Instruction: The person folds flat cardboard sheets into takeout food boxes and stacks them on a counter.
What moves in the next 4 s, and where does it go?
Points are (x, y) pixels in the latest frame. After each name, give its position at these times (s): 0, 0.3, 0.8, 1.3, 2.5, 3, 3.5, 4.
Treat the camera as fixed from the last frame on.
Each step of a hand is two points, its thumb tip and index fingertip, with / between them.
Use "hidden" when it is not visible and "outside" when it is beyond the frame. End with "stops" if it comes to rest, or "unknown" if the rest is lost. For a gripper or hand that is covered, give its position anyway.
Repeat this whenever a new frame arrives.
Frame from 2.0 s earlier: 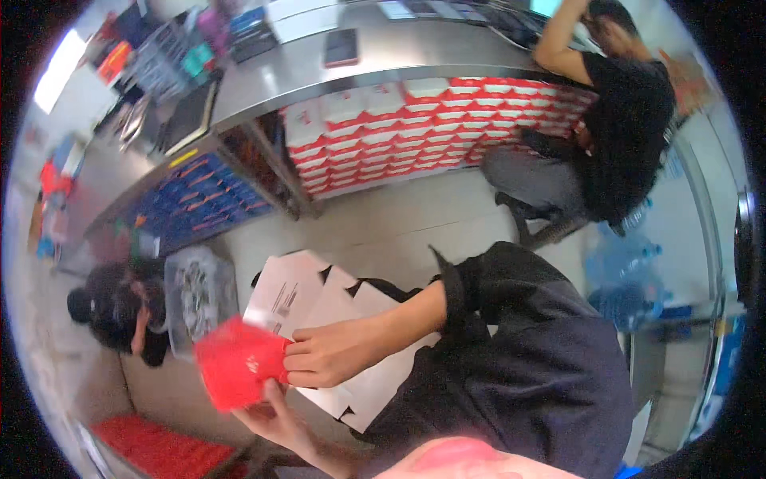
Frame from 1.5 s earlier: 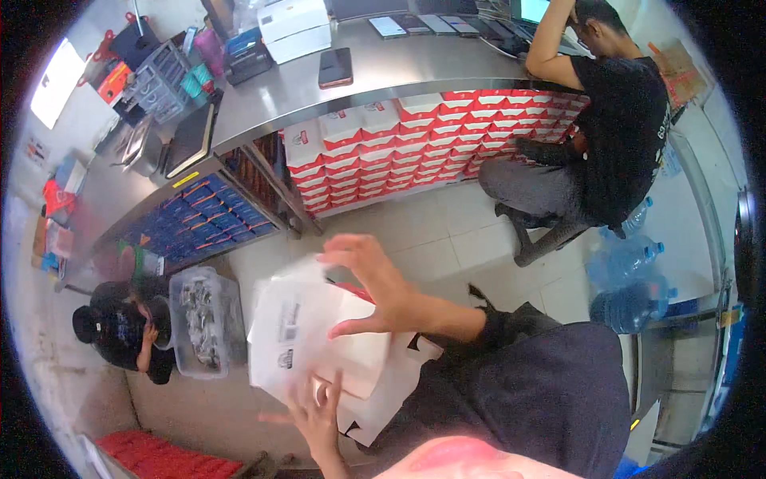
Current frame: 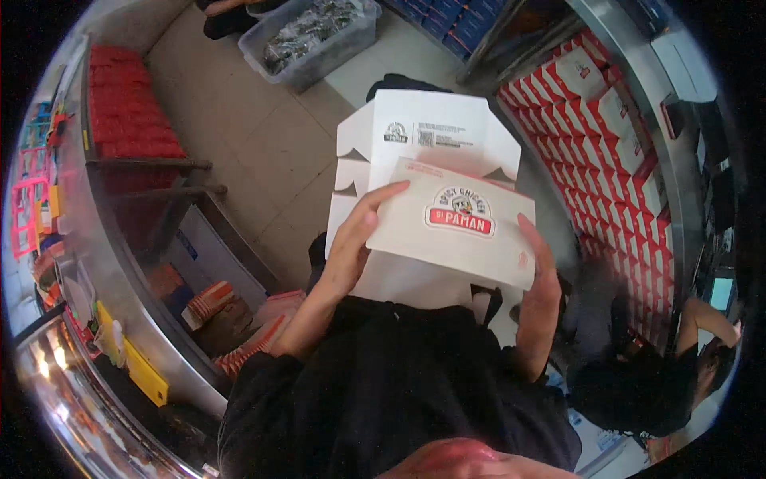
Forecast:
red and white takeout box: (455, 223) (456, 212) (454, 200) (573, 148) (606, 104) (578, 91) (578, 91) hidden
red and white takeout box: (413, 156) (413, 156) (413, 156) (413, 156) (413, 156) (416, 141) (429, 126) (447, 181)
left hand: (371, 207)/(404, 186) (402, 223)/(416, 190) (420, 236)/(450, 194) (538, 215)/(556, 155) (511, 227)/(511, 221) (492, 228)/(496, 218) (475, 246)/(471, 221) (484, 279)/(473, 249)
right hand: (531, 265)/(522, 221) (501, 246)/(511, 211) (467, 249)/(479, 175) (547, 199)/(586, 184) (616, 127)/(608, 130) (582, 102)/(570, 96) (457, 117)/(456, 121) (511, 172)/(514, 155)

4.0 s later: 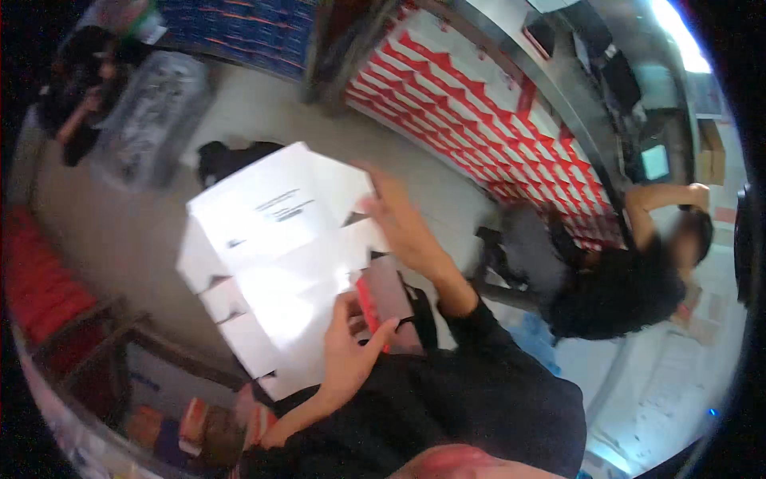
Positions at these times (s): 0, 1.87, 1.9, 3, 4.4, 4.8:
red and white takeout box: (293, 263) (309, 274) (315, 284) (250, 283) (306, 290) (278, 295)
left hand: (391, 322)/(366, 294) (319, 385)/(162, 331) (328, 384)/(210, 321) (300, 349)/(303, 334) (265, 329)/(277, 320) (190, 305)/(168, 274)
right hand: (367, 198)/(365, 173) (396, 280)/(435, 204) (387, 278)/(431, 198) (375, 334)/(344, 346) (392, 296)/(439, 210) (354, 256)/(321, 226)

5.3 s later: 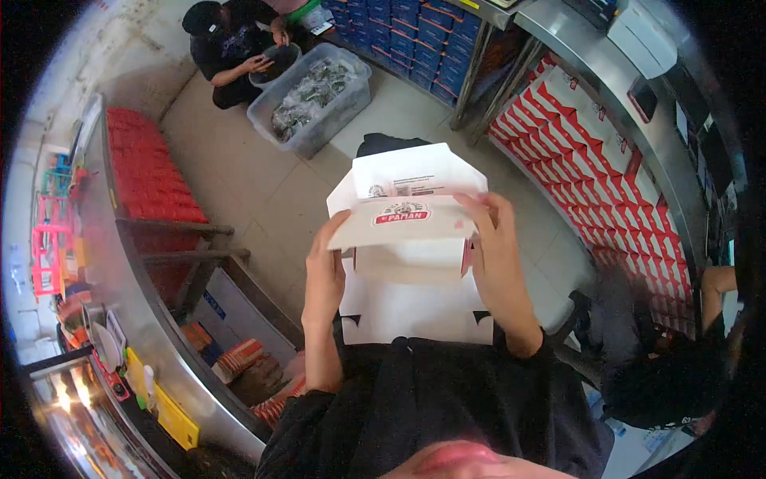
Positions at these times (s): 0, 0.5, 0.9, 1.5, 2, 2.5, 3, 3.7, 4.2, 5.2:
red and white takeout box: (405, 234) (408, 256) (437, 250) (520, 171) (613, 156) (599, 118) hidden hidden hidden hidden
red and white takeout box: (413, 297) (413, 297) (413, 297) (413, 297) (413, 297) (450, 228) (486, 282) (535, 368) (460, 342) (515, 256)
left hand: (340, 242)/(343, 217) (362, 271)/(364, 244) (400, 300)/(421, 234) (486, 255)/(446, 184) (478, 285)/(466, 239) (461, 297)/(458, 278) (451, 292)/(457, 274) (485, 295)/(494, 269) (420, 298)/(393, 266) (416, 297)/(415, 238)
right hand: (470, 240)/(460, 199) (464, 268)/(454, 235) (445, 293)/(433, 221) (475, 270)/(535, 213) (617, 176)/(613, 174) (544, 197)/(528, 197) (502, 274)/(526, 241) (540, 312)/(546, 237) (455, 299)/(459, 271) (484, 264)/(525, 198)

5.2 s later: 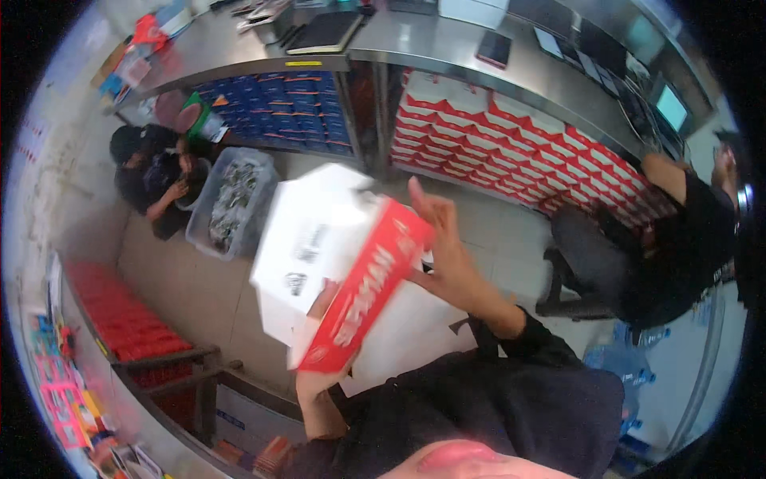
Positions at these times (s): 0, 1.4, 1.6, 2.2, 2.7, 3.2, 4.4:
red and white takeout box: (347, 269) (283, 293) (316, 265) (334, 259) (384, 247) (366, 274) (321, 282)
left hand: (360, 336)/(331, 290) (375, 308)/(374, 297) (350, 288)/(345, 277) (342, 286)/(325, 265) (351, 314)/(359, 306) (306, 284)/(291, 274) (350, 321)/(332, 284)
right hand: (391, 283)/(395, 211) (400, 291)/(371, 281) (390, 318)/(378, 315) (398, 306)/(397, 295) (430, 249)/(446, 213) (402, 251)/(389, 219) (417, 289)/(405, 256)

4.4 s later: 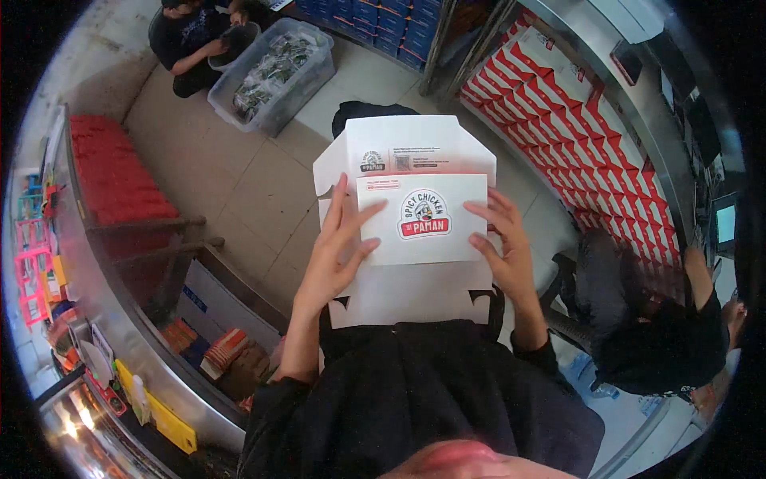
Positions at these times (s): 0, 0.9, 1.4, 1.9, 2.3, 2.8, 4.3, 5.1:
red and white takeout box: (423, 218) (611, 135) (589, 91) (613, 89) (613, 89) hidden hidden hidden
red and white takeout box: (407, 269) (407, 269) (407, 269) (406, 205) (441, 176) (429, 141) (463, 166) (425, 138)
left hand: (378, 249)/(377, 201) (464, 210)/(441, 119) (487, 273)/(499, 251) (459, 262)/(450, 234) (448, 258)/(444, 244) (477, 219)/(470, 209) (406, 236)/(405, 176) (382, 204)/(390, 199)
right hand: (465, 245)/(468, 204) (493, 202)/(537, 154) (570, 109)/(567, 112) (559, 109)/(554, 107) (494, 259)/(475, 224) (464, 238)/(521, 191) (483, 203)/(542, 134) (464, 243)/(461, 240)

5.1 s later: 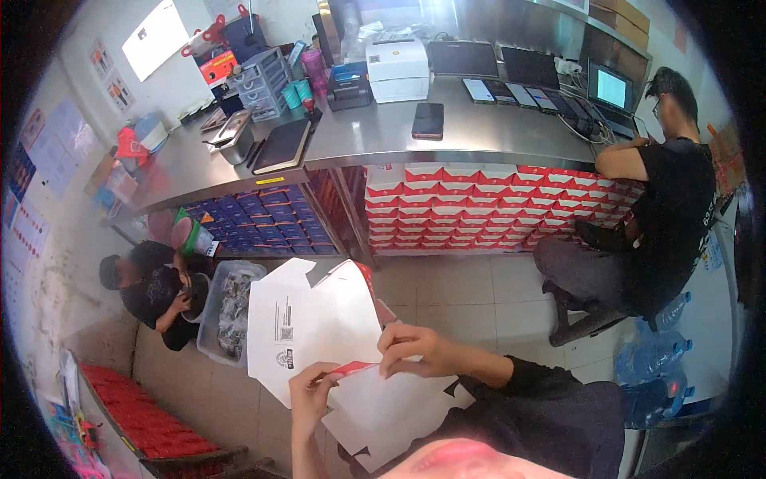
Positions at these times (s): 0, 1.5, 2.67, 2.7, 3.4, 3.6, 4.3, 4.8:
red and white takeout box: (317, 326) (310, 363) (345, 355) (347, 356) (359, 360) (361, 355) (344, 349) (405, 243)
left hand: (337, 374)/(340, 368) (368, 374)/(361, 358) (312, 373)/(295, 356) (311, 378)/(295, 357) (341, 395)/(333, 379) (359, 389)/(344, 366) (360, 382)/(328, 361) (452, 354)/(427, 324)
right hand: (385, 367)/(378, 367) (377, 370)/(381, 359) (377, 330)/(370, 309) (377, 321)/(369, 303) (404, 342)/(388, 334) (403, 345)/(384, 325) (372, 361)/(341, 331) (437, 256)/(434, 252)

